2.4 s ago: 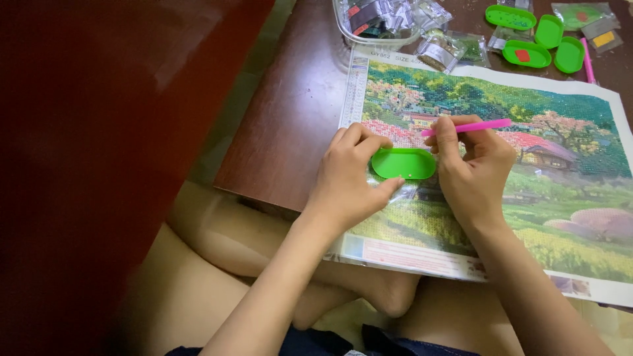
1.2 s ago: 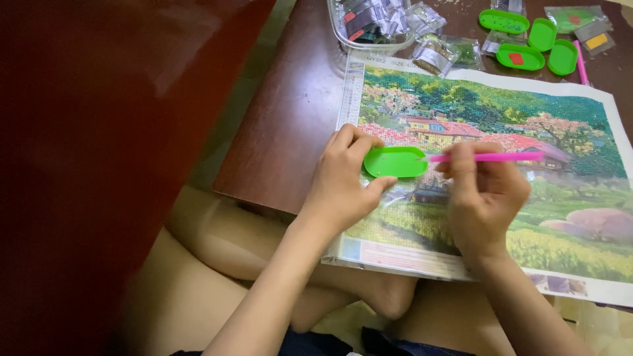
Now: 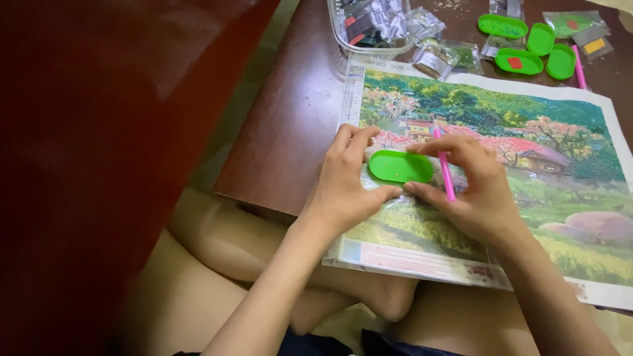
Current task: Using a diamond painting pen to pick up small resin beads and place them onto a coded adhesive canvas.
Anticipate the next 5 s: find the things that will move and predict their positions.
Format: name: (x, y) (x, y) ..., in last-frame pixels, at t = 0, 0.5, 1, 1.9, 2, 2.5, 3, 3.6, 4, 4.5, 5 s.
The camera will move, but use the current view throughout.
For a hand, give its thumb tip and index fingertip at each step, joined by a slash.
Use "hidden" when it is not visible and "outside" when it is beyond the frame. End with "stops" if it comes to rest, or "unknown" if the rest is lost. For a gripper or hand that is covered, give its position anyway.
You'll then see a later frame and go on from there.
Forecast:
pink diamond painting pen: (444, 166) (460, 154) (446, 159) (460, 121) (461, 122) (474, 130) (478, 130) (468, 131) (463, 130) (438, 146) (433, 146)
left hand: (401, 192)/(381, 135) (398, 182)/(385, 147) (394, 185)/(384, 150) (397, 184)/(384, 147) (397, 183)/(384, 147) (397, 184)/(383, 149) (397, 184)/(383, 148) (397, 184)/(384, 148) (397, 184)/(384, 148) (394, 183)/(384, 152) (391, 183)/(383, 153)
right hand: (407, 187)/(415, 152) (432, 146)/(419, 155) (420, 152)/(413, 168) (433, 112)/(419, 126) (433, 113)/(420, 126) (446, 117)/(433, 131) (452, 118)/(437, 130) (441, 119)/(426, 135) (436, 120)/(424, 135) (410, 138)/(402, 155) (408, 139)/(399, 156)

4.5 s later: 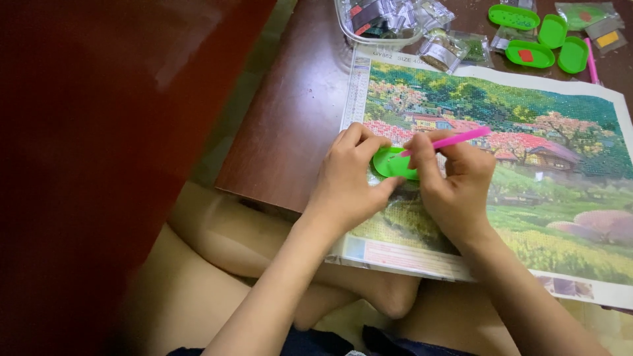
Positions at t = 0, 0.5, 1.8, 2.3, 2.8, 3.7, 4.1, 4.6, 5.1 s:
pink diamond painting pen: (446, 141) (441, 141) (483, 125) (479, 125) (471, 159) (429, 163) (482, 163) (501, 160) (496, 164)
green oval bead tray: (401, 164) (401, 163) (404, 164) (404, 163) (404, 163) (400, 162) (424, 164) stops
small bag of red beads: (366, 16) (366, 16) (366, 16) (366, 16) (366, 16) (366, 16) (366, 16) (366, 16) (318, 49)
left hand: (398, 179)/(389, 146) (396, 179)/(388, 148) (402, 181)/(389, 143) (402, 180)/(388, 143) (404, 180)/(389, 144) (399, 181)/(389, 148) (386, 161)/(360, 114) (358, 142)/(343, 115) (340, 74)/(322, 54)
right hand: (417, 133)/(407, 150) (414, 134)/(405, 151) (456, 114)/(440, 129) (451, 114)/(436, 131) (448, 135)/(442, 123) (407, 159)/(409, 145) (455, 137)/(454, 139) (476, 129)/(471, 134) (462, 140)/(456, 142)

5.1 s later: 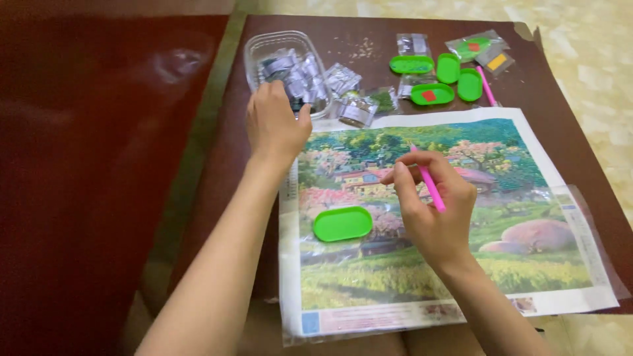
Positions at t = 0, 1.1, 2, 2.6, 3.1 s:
pink diamond painting pen: (427, 179) (459, 165) (441, 169) (434, 169) (434, 170)
small bag of red beads: (281, 91) (399, 145) (396, 159) stops
left hand: (303, 110)/(285, 95) (379, 145)/(385, 138) (377, 169)/(374, 171) stops
right hand: (398, 161)/(393, 163) (404, 164)/(437, 159) (393, 172)/(427, 162) (386, 170)/(420, 163) (388, 167)/(421, 163)

